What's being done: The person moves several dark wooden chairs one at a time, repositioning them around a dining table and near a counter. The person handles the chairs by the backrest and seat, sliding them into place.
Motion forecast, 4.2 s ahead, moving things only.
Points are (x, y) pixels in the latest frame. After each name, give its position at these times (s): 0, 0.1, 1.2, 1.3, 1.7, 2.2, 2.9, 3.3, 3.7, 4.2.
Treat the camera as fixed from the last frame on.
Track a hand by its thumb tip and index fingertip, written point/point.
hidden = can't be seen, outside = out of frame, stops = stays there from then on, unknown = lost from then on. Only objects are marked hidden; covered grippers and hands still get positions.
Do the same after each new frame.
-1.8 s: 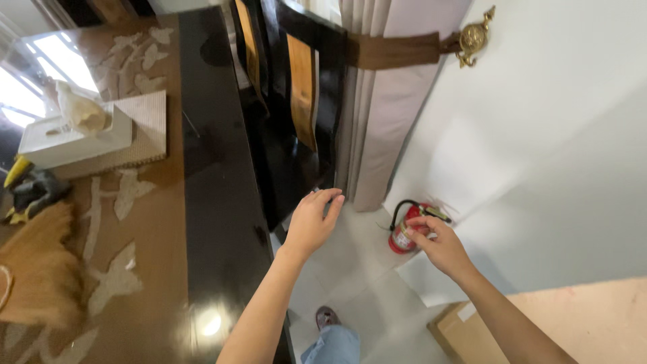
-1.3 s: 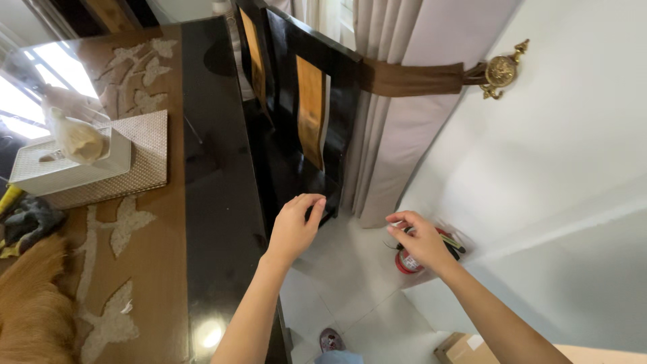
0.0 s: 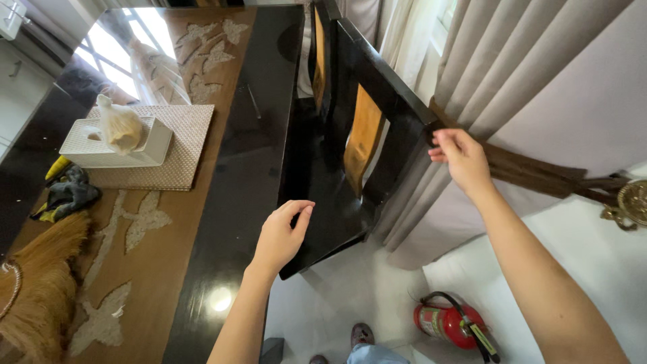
dark wooden chair with tan back slat: (356, 167) (357, 164) (359, 166) (361, 168) (366, 184) (388, 226) (405, 311) outside outside outside
left hand: (308, 208)/(311, 204) (302, 204)/(304, 200) (287, 220)/(289, 214) (293, 220)/(295, 215) (325, 222)/(326, 215) (351, 263)/(354, 253) outside/(393, 349) outside outside outside
right hand: (444, 135)/(437, 137) (444, 114)/(435, 123) (419, 91)/(402, 100) (420, 98)/(405, 107) (424, 130)/(410, 130) (448, 188)/(431, 185) (470, 288)/(444, 277) outside/(447, 343) outside outside

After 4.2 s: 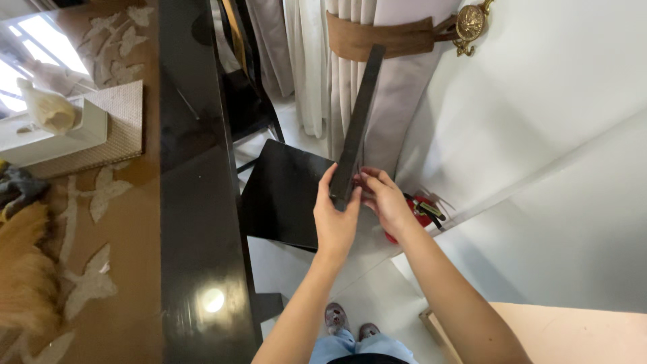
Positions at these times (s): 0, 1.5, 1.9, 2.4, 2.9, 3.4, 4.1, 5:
dark wooden chair with tan back slat: (329, 184) (325, 249) (321, 280) (327, 305) (330, 306) (339, 328) outside outside
left hand: (359, 189)/(337, 165) (340, 237)/(326, 200) (325, 290)/(317, 244) (296, 346)/(296, 294) (293, 357)/(290, 306) outside/(288, 334) outside/(276, 355) (256, 326)/(263, 318)
right hand: (368, 174)/(361, 168) (416, 252)/(407, 242) (391, 241)/(386, 231) (434, 147)/(436, 144) (432, 156)/(413, 177) (461, 197)/(448, 214) (513, 286)/(493, 300) (522, 337)/(488, 339)

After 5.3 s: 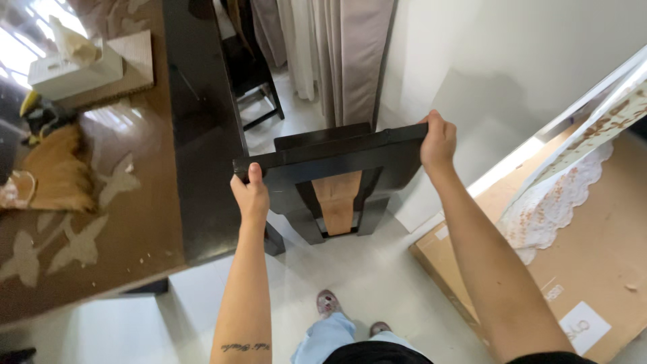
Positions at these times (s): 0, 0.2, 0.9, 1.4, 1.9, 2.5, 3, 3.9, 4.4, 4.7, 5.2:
dark wooden chair with tan back slat: (336, 190) (345, 193) (372, 208) (374, 221) (366, 248) (376, 305) outside outside outside outside outside
left hand: (255, 164)/(259, 172) (262, 175)/(265, 185) (272, 202)/(272, 211) (284, 220)/(280, 229) (284, 241)/(279, 244) (287, 297)/(283, 303) outside/(289, 358) outside outside outside outside
right hand: (434, 112)/(418, 131) (438, 108)/(422, 128) (453, 115)/(441, 136) (460, 127)/(444, 143) (465, 158)/(446, 177) (495, 218)/(471, 229) (535, 294)/(504, 302) outside outside outside outside

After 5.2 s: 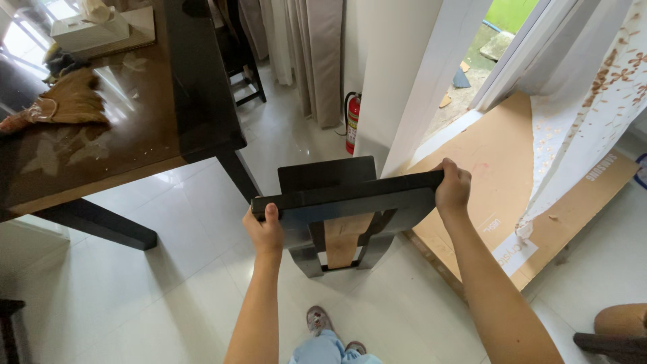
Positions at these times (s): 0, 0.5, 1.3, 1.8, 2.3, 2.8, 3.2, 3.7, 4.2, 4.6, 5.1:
dark wooden chair with tan back slat: (346, 227) (334, 229) (301, 232) (317, 231) (319, 237) (313, 245) (307, 250) (278, 272) (244, 299) (225, 315) (213, 332)
left hand: (272, 205)/(272, 212) (280, 206)/(277, 211) (282, 203)/(268, 207) (275, 212)/(267, 212) (259, 221)/(267, 218) (258, 227)/(265, 224) (244, 232)/(256, 225) (203, 255)/(221, 245) (145, 293)/(179, 270) (106, 317)/(148, 281) (110, 314)/(134, 289)
right hand: (448, 159)/(432, 177) (466, 172)/(442, 171) (367, 218)/(361, 215) (396, 207)/(383, 206) (403, 213)/(398, 191) (401, 216)/(397, 196) (392, 226)/(389, 202) (357, 246)/(360, 223) (321, 268)/(323, 243) (302, 279)/(306, 255) (288, 287)/(304, 272)

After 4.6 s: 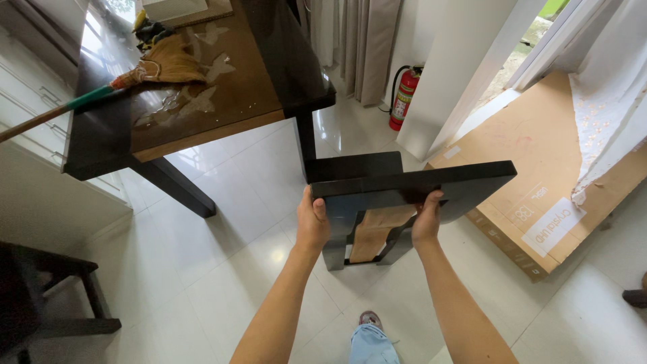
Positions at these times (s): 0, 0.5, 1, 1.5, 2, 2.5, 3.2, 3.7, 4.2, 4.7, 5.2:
dark wooden chair with tan back slat: (382, 220) (371, 235) (364, 239) (364, 239) (381, 222) (385, 223) (366, 234) (340, 234) (313, 228) (297, 218) (296, 223)
left hand: (320, 200)/(325, 187) (311, 205)/(312, 194) (264, 218)/(269, 206) (252, 208)/(269, 197) (297, 174)/(315, 172) (293, 197)/(321, 207) (298, 240)/(325, 248) (271, 254)/(295, 258) (290, 247)/(282, 258) (276, 224)/(268, 240) (292, 220)/(277, 236)
right hand: (441, 194)/(426, 185) (432, 199)/(425, 199) (455, 195)/(444, 207) (527, 179)/(503, 177) (507, 172)/(486, 159) (506, 182)/(488, 171) (483, 161)/(459, 161) (451, 133)/(419, 140) (410, 113)/(379, 130) (351, 113)/(364, 101) (303, 213)/(292, 176)

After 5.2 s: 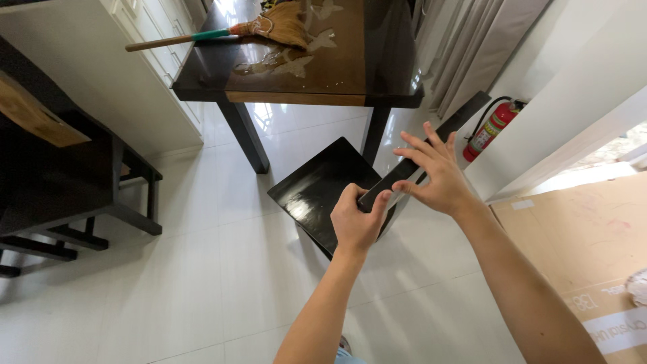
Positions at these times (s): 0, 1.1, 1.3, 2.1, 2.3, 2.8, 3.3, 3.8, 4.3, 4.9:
dark wooden chair with tan back slat: (389, 197) (378, 191) (365, 196) (297, 188) (278, 186) (253, 186) (237, 181) (231, 181) (215, 194) (190, 225)
left hand: (390, 191)/(368, 202) (361, 185)/(354, 195) (334, 180)/(334, 196) (228, 155)/(247, 176) (207, 149)/(228, 168) (165, 138)/(192, 154) (130, 122)/(151, 126) (128, 122)/(154, 135) (93, 152)/(128, 168) (55, 203)/(102, 213)
right hand: (394, 192)/(397, 155) (363, 207)/(374, 177) (349, 206)/(358, 176) (325, 139)/(330, 137) (340, 131)/(341, 130) (341, 136)/(347, 136) (300, 146)/(303, 156) (289, 149)/(295, 164) (288, 152)/(292, 165) (281, 157)/(285, 171)

